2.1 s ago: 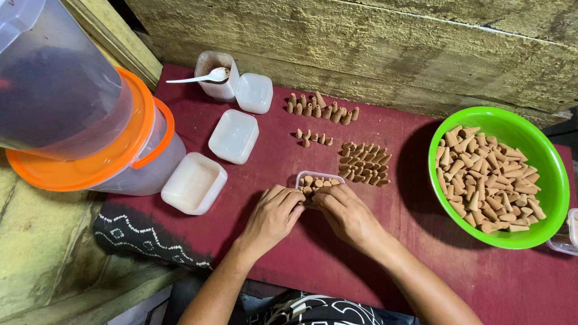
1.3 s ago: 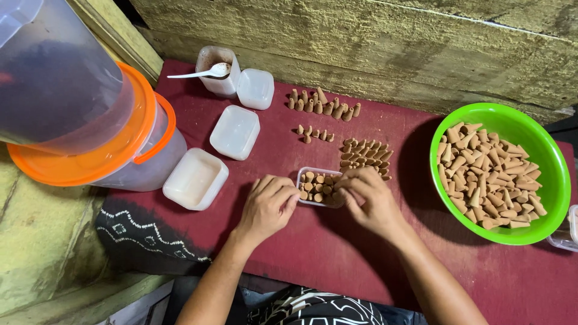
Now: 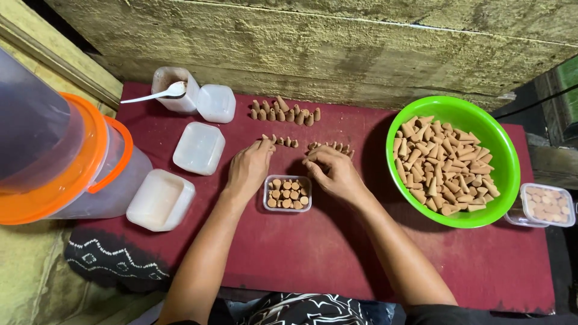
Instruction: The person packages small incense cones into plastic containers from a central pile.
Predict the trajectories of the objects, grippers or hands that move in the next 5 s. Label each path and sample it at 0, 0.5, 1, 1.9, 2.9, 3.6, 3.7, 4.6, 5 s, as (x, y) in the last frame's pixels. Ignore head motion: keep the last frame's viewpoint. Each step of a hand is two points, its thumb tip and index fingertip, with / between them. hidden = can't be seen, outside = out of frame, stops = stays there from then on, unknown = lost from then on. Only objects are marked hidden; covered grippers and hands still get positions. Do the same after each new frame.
small brown incense cone: (263, 140) (263, 140) (263, 140) (263, 140) (263, 140) (263, 140) (263, 140) (262, 138) (256, 165)
small brown incense cone: (294, 144) (294, 144) (294, 144) (294, 144) (294, 144) (294, 144) (294, 144) (293, 144) (307, 165)
left hand: (270, 155)/(271, 149) (273, 180)/(271, 175) (258, 199)/(259, 191) (258, 189)/(257, 191) (261, 195)/(260, 186) (259, 196)/(259, 186) (258, 195)/(259, 185) (263, 143)/(261, 133) (262, 171)/(261, 162)
right hand: (307, 165)/(305, 164) (283, 168)/(279, 158) (271, 191)/(269, 186) (299, 168)/(298, 167) (270, 193)/(274, 190) (271, 191)/(274, 188) (272, 190)/(275, 187) (300, 148)/(301, 142) (307, 171)/(303, 161)

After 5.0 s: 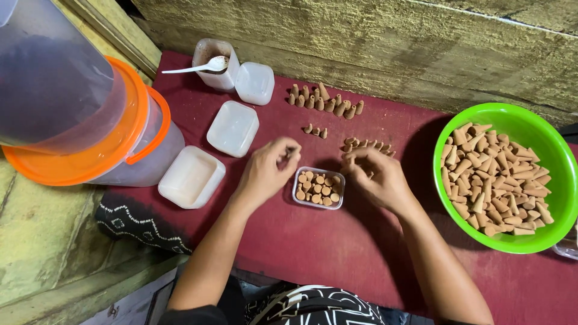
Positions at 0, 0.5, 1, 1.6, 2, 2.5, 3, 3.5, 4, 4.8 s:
small brown incense cone: (291, 153) (304, 189) hidden hidden hidden hidden hidden hidden hidden hidden
small brown incense cone: (347, 162) (330, 188) hidden hidden hidden hidden hidden hidden hidden hidden
small brown incense cone: (324, 134) (324, 134) (324, 134) (324, 134) (324, 134) (323, 133) (324, 169) hidden hidden hidden
left hand: (297, 160)/(297, 151) (303, 194)/(303, 189) (313, 197)/(313, 195) (299, 197)/(301, 194) (299, 201)/(308, 192) (294, 198)/(296, 185) (295, 202)/(301, 197) (294, 202)/(297, 200) (295, 202)/(300, 199) (324, 214)/(326, 200)
right hand: (345, 168)/(343, 156) (330, 198)/(329, 189) (326, 190)/(325, 179) (314, 183)/(313, 179) (319, 182)/(318, 182) (327, 138)/(330, 126) (323, 176)/(316, 170) (305, 195)/(302, 188) (309, 193)/(309, 198) (346, 213)/(336, 205)

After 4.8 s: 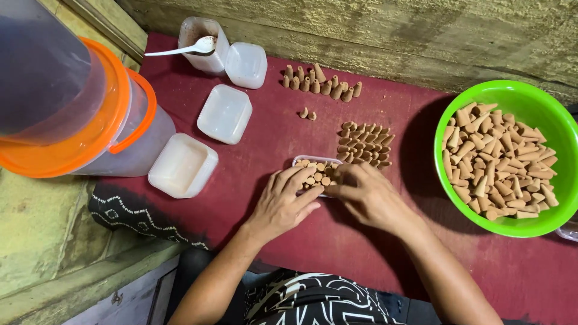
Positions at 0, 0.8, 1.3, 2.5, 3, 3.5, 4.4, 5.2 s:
left hand: (319, 202)/(321, 188) (320, 195)/(326, 187) (321, 195)/(326, 187) (317, 192)/(328, 189) (311, 185)/(318, 174) (305, 120)/(306, 115) (321, 191)/(334, 184) (332, 195)/(328, 191)

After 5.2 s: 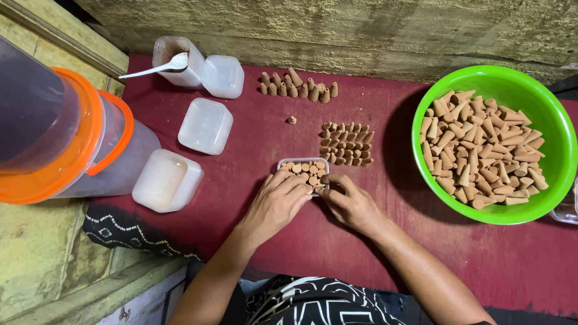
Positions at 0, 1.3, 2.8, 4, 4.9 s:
left hand: (311, 197)/(308, 193) (256, 131)/(259, 132) (292, 176)/(296, 159) (294, 175)/(300, 163) (295, 177)/(299, 164)
right hand: (323, 195)/(320, 195) (315, 143)/(321, 137) (321, 159)/(313, 151) (305, 177)/(307, 173) (303, 188)/(302, 186)

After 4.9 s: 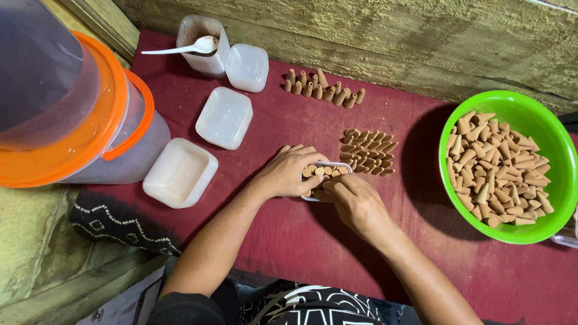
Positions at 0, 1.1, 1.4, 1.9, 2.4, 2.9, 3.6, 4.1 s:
small clear plastic container of incense cones: (326, 181) (327, 182) (327, 182) (334, 183) (373, 167) (371, 182) (367, 178) (376, 189)
left hand: (322, 181)/(326, 167) (326, 199)/(328, 186) (324, 198)/(325, 189) (313, 200)/(319, 160) (347, 159)/(363, 123) (374, 180)/(371, 156) (364, 169)/(363, 150) (374, 185)/(371, 167)
right hand: (330, 192)/(329, 191) (339, 204)/(335, 194) (340, 206)/(333, 197) (343, 199)/(345, 176) (379, 191)/(409, 150) (369, 183)/(379, 153) (377, 188)/(388, 149) (382, 176)/(383, 162)

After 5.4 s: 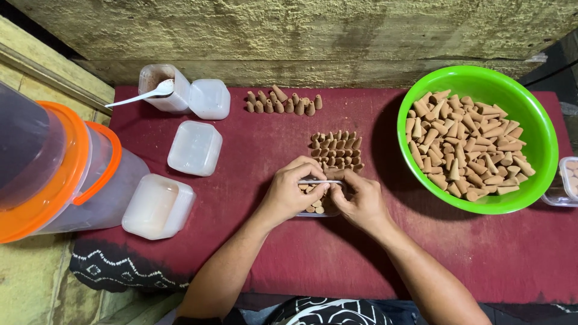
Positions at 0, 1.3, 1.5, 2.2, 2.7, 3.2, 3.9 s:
small clear plastic container of incense cones: (320, 198) (277, 194) stops
small brown incense cone: hidden hidden hidden hidden (473, 157) (308, 172) (288, 172)
left hand: (326, 186)/(325, 179) (279, 181)/(281, 177) (284, 170)/(290, 167) (364, 146)/(370, 149) (277, 146)/(284, 148) (278, 221)/(286, 170) (277, 221)/(278, 176)
right hand: (328, 182)/(324, 178) (359, 197)/(352, 187) (385, 199)/(377, 194) (473, 186)/(465, 172) (477, 167)/(471, 155) (303, 175)/(302, 164) (288, 174)/(288, 164)

